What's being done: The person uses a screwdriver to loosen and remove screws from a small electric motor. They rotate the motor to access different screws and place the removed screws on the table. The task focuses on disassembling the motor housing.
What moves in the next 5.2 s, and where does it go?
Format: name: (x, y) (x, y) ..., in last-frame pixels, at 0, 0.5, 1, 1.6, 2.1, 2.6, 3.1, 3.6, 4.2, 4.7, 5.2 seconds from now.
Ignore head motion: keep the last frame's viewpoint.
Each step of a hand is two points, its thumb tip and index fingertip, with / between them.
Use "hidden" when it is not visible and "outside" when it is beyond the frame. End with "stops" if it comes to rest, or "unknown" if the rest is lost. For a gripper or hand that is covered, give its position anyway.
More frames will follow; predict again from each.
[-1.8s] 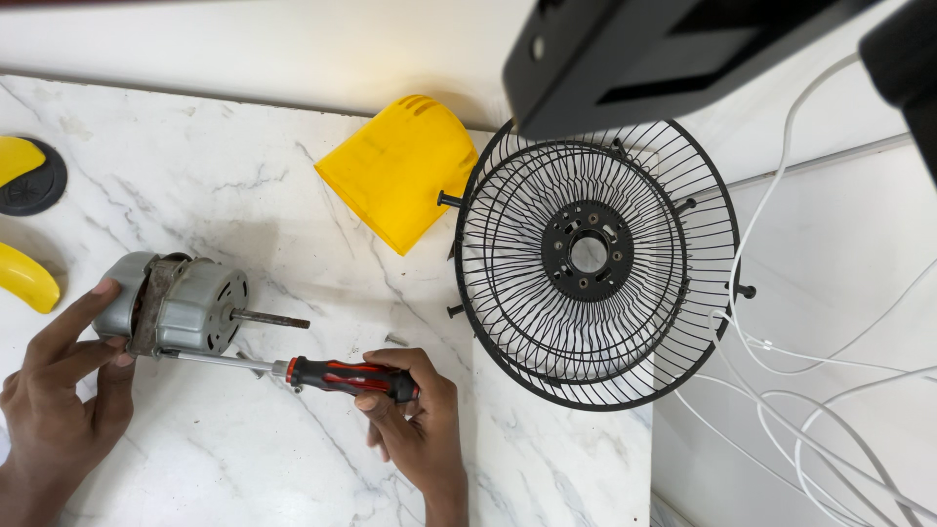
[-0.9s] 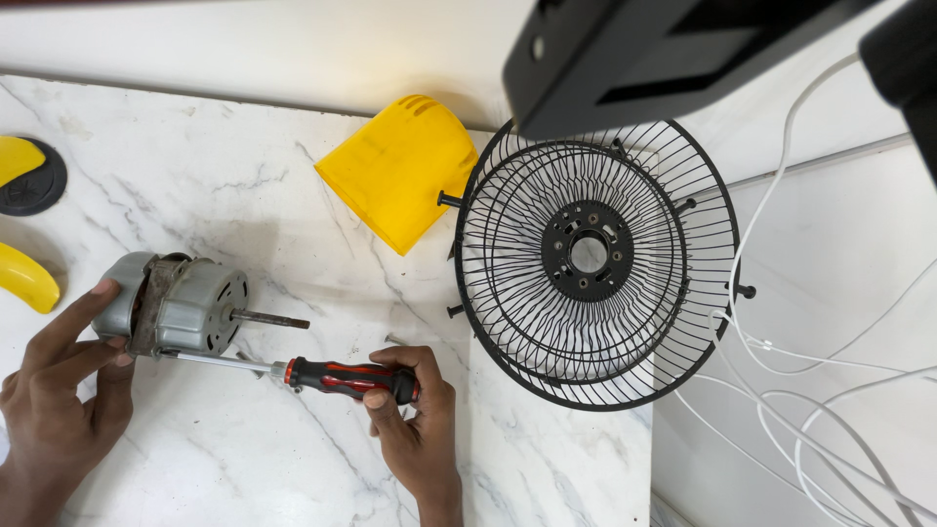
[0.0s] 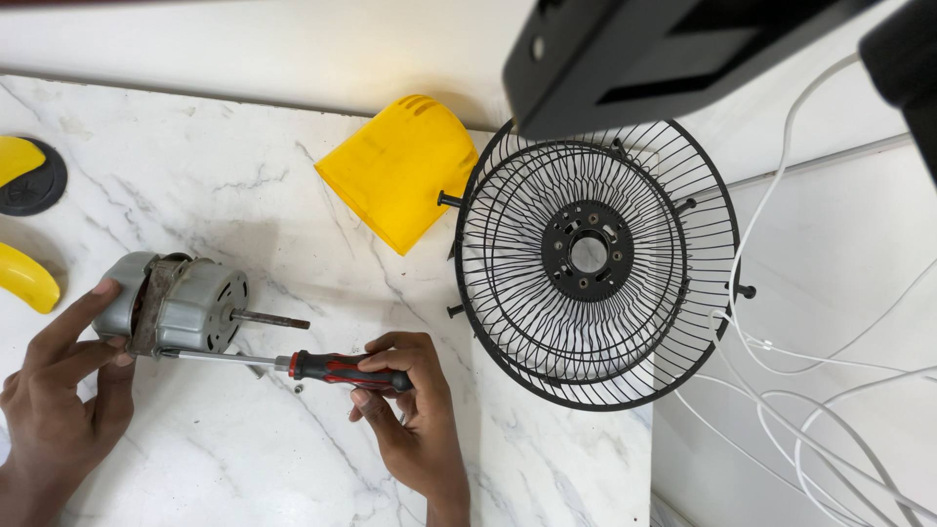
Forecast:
grey electric fan motor: (177, 305) (178, 304) (177, 304) (177, 304) (179, 306) (179, 305) (174, 301) (179, 291) (215, 295) (220, 298) (255, 313)
red and black screwdriver: (302, 365) (300, 367) (300, 364) (301, 369) (342, 367) (363, 335) (414, 314) (391, 315) (359, 336) (376, 370) (343, 379)
left hand: (126, 349)/(95, 342) (126, 349)/(100, 341) (128, 347)/(96, 342) (124, 349)/(96, 344) (131, 349)/(100, 342) (135, 355)/(85, 343) (200, 353)/(99, 309) (119, 316)/(78, 282) (195, 357)/(173, 287) (174, 351)/(160, 280) (206, 371)/(204, 298)
right hand: (354, 391)/(370, 365) (343, 394)/(370, 359) (360, 382)/(376, 354) (348, 387)/(367, 363) (413, 357)/(399, 372) (439, 354)/(413, 351) (367, 374)/(378, 338) (351, 376)/(369, 339) (307, 394)/(334, 367) (315, 382)/(330, 372) (277, 394)/(313, 363)

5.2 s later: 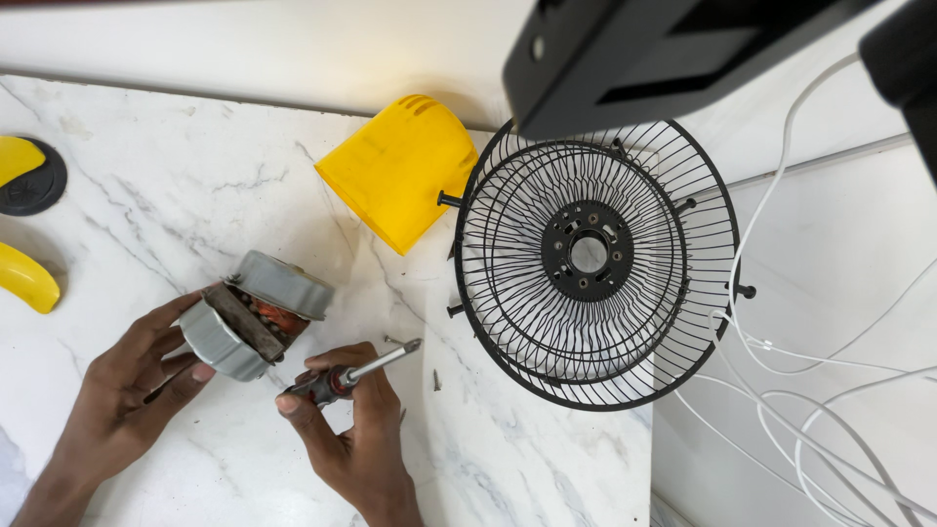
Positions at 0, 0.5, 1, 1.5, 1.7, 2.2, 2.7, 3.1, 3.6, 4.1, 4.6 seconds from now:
grey electric fan motor: (255, 313) (257, 310) (257, 310) (254, 311) (256, 321) (259, 324) (282, 342) (289, 364) (285, 322) (266, 313) (303, 304)
red and black screwdriver: (343, 379) (277, 424) (222, 419) (101, 311) (105, 301) (89, 296) (97, 296) (113, 297) (115, 297) (125, 315) (63, 304)
left hand: (206, 372)/(203, 298) (222, 465)/(197, 386) (156, 410)/(146, 360) (84, 354)/(59, 343) (87, 345)/(72, 337) (79, 337)/(58, 334) (80, 334)/(62, 333) (88, 333)/(75, 323) (93, 334)/(70, 324) (87, 342)/(57, 320) (51, 338)/(39, 331)
right hand: (277, 394)/(313, 363) (199, 437)/(231, 383) (166, 463)/(251, 354) (240, 366)/(290, 276) (233, 382)/(303, 291) (240, 370)/(325, 303) (267, 398)/(343, 319) (267, 422)/(347, 337) (260, 360)/(345, 310) (206, 357)/(323, 311) (255, 344)/(365, 305)

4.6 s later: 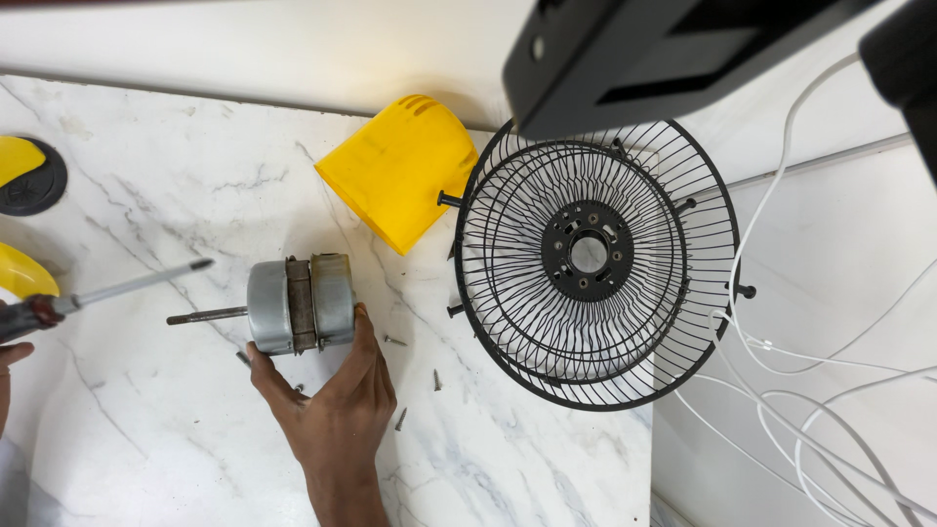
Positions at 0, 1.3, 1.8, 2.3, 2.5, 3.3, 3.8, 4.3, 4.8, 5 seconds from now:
grey electric fan motor: (300, 305) (337, 317) stops
red and black screwdriver: (59, 306) (138, 352) (147, 356) (146, 353) (151, 351) (165, 349) (170, 353) (178, 358) stops
left hand: (46, 340)/(34, 333) (73, 365)/(65, 351) (95, 364)/(43, 337) (92, 364)/(47, 338) (93, 362)/(52, 342) (65, 353)/(73, 319) (80, 363)/(70, 321) (83, 351)/(85, 331) (71, 348)/(75, 341) (68, 346)/(66, 311)
right hand: (251, 345)/(362, 305) (381, 394)/(354, 355) (352, 369)/(351, 361) (354, 367)/(351, 360) (352, 367)/(351, 359) (344, 350)/(344, 339) (353, 340)/(348, 322) (359, 346)/(351, 329) stops

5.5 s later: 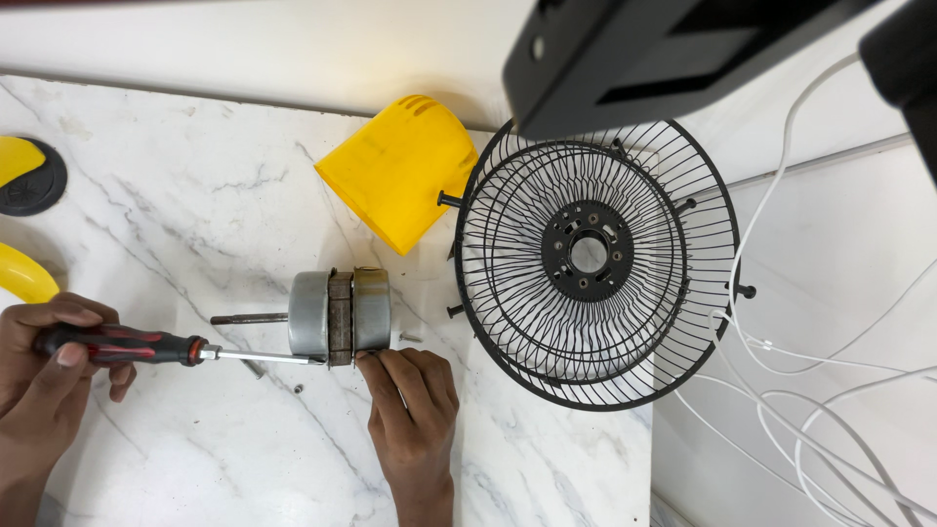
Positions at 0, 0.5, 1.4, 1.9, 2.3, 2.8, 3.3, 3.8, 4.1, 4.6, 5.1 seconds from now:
left hand: (70, 344)/(85, 319) (62, 348)/(96, 326) (66, 337)/(113, 338) (48, 327)/(104, 295) (51, 335)/(85, 323) (50, 318)/(111, 325) (56, 327)/(94, 335) (45, 356)/(78, 328) (44, 330)/(99, 330) (70, 325)/(110, 303) (81, 333)/(81, 326)

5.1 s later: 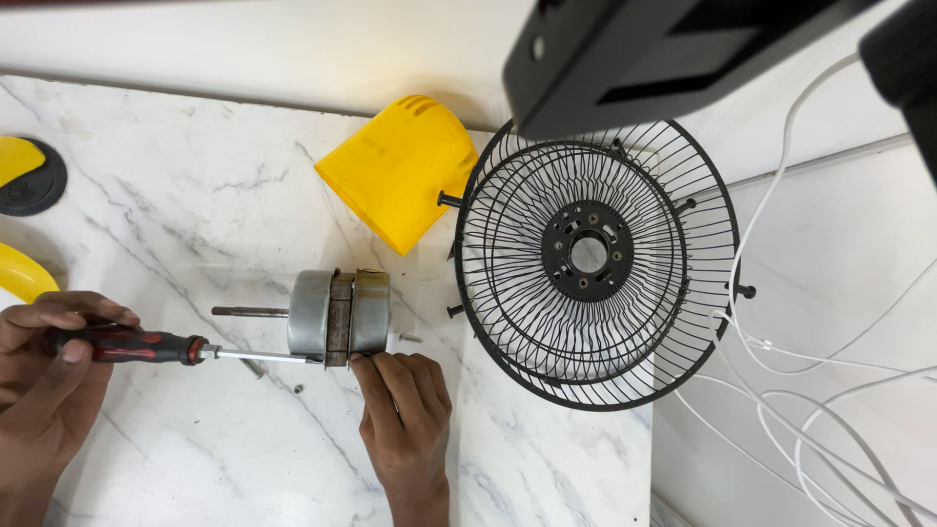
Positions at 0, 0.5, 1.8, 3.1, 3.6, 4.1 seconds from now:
red and black screwdriver: (182, 350) (172, 356) (187, 362) (169, 366) stops
left hand: (83, 333)/(83, 326) (79, 342)/(78, 337) (86, 367)/(89, 336) (91, 367)/(77, 333) (81, 374)/(72, 320) (118, 377)/(108, 352)
right hand: (362, 366)/(362, 357) (360, 356)/(356, 343) (356, 341)/(354, 328) stops

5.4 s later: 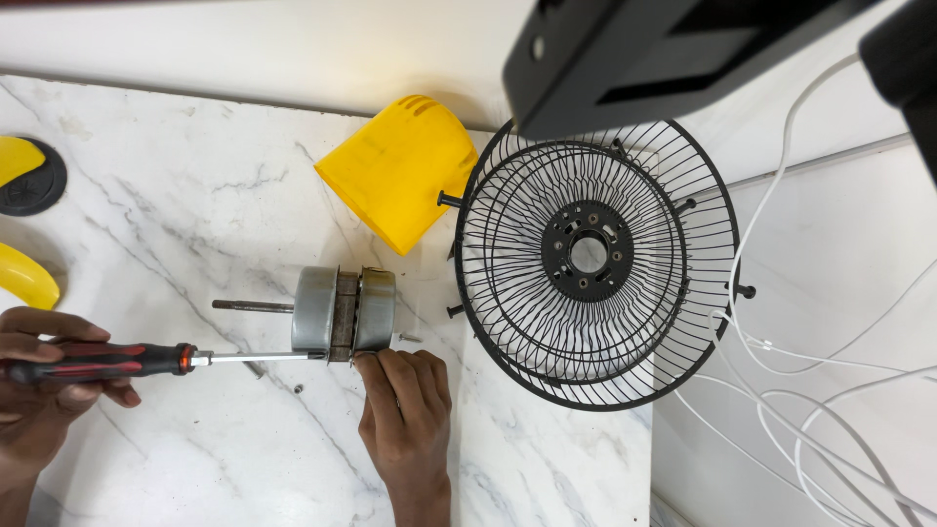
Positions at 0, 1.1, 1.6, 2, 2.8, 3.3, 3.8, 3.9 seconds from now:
left hand: (85, 373)/(56, 340) (60, 349)/(74, 333) (53, 325)/(82, 323) (49, 322)/(105, 325) (55, 326)/(98, 327) (64, 334)/(79, 316) (45, 325)/(95, 308) (54, 329)/(95, 318)

